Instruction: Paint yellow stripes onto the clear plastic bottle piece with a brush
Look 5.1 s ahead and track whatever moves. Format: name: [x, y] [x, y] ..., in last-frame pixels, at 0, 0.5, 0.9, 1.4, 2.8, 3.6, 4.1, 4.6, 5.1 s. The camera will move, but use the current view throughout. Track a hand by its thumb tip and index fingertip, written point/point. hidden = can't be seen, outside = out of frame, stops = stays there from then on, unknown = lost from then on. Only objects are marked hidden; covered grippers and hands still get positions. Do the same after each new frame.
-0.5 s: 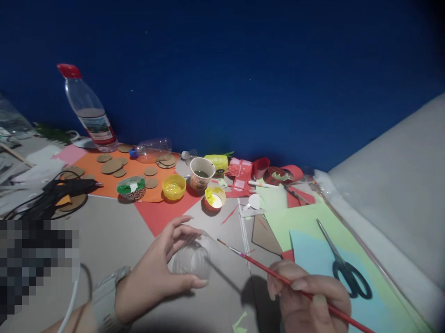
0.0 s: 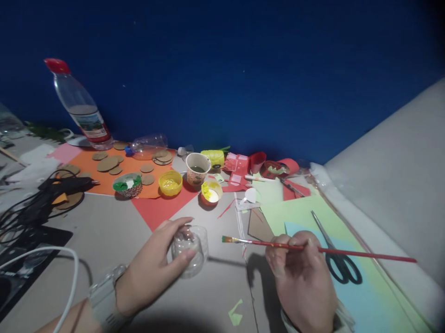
clear plastic bottle piece: [190, 250] [197, 248] [193, 254] [197, 246] [200, 249] stops
red paintbrush: [314, 249] [311, 244] [316, 248] [321, 251] [247, 217] [242, 216] [239, 216] stops
left hand: [191, 247]/[191, 221] [202, 268]/[198, 231] [194, 251]/[197, 230] [199, 260]/[198, 227] [173, 211]/[167, 187] stops
right hand: [307, 236]/[295, 249] [299, 232]/[288, 242] [308, 234]/[293, 247] [306, 236]/[291, 247] [225, 207]/[219, 208] [219, 208]/[213, 205] [215, 208]/[210, 204] [217, 207]/[212, 203] [218, 205]/[214, 202]

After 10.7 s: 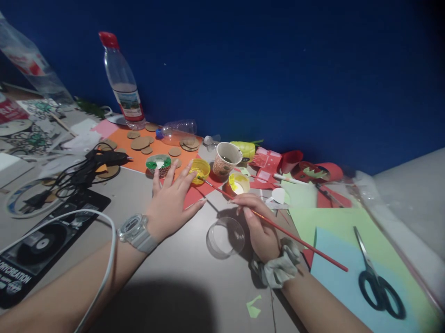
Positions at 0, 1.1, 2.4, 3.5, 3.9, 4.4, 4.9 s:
red paintbrush: [270, 222] [271, 227] [277, 228] [272, 229] [275, 230] stops

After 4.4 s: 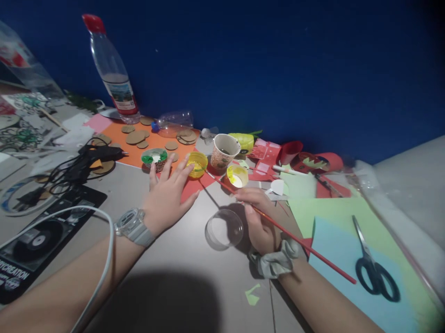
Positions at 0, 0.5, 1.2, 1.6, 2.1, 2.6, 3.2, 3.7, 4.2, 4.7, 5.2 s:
left hand: [197, 190]/[194, 166] [197, 190]/[194, 165] [197, 191]/[194, 166] [197, 190]/[194, 165] [198, 190]/[195, 165] [189, 188]/[192, 161] stops

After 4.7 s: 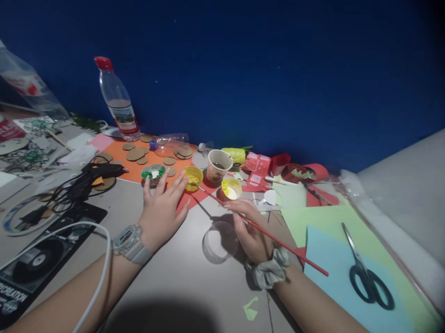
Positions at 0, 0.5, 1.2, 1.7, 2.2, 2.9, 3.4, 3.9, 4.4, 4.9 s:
red paintbrush: [257, 227] [259, 230] [261, 229] [264, 229] [266, 237] [256, 217] [255, 218] [261, 222] [256, 225] [257, 227]
left hand: [187, 200]/[190, 178] [188, 199]/[190, 178] [187, 199]/[189, 177] [183, 198]/[189, 178] [176, 200]/[187, 178] [181, 199]/[189, 178] stops
right hand: [237, 216]/[227, 210] [236, 217]/[226, 212] [240, 216]/[231, 210] [242, 216]/[232, 211] [247, 213]/[238, 216] [236, 208]/[232, 206] [236, 207]/[232, 207] [237, 208]/[234, 210] [234, 210]/[231, 213] [234, 212]/[230, 213]

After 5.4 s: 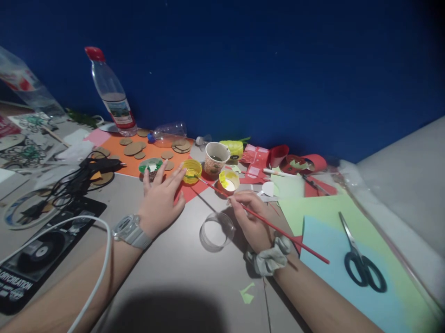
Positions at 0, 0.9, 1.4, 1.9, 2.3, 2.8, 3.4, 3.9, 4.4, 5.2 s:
red paintbrush: [258, 216] [259, 215] [257, 215] [257, 215] [257, 217] [278, 205] [270, 203] [269, 201] [269, 202] [263, 202]
right hand: [232, 200]/[230, 202] [237, 198]/[236, 201] [235, 199]/[234, 202] [236, 198]/[235, 200] [235, 200]/[234, 202] [246, 192]/[243, 192] [242, 191]/[239, 191] stops

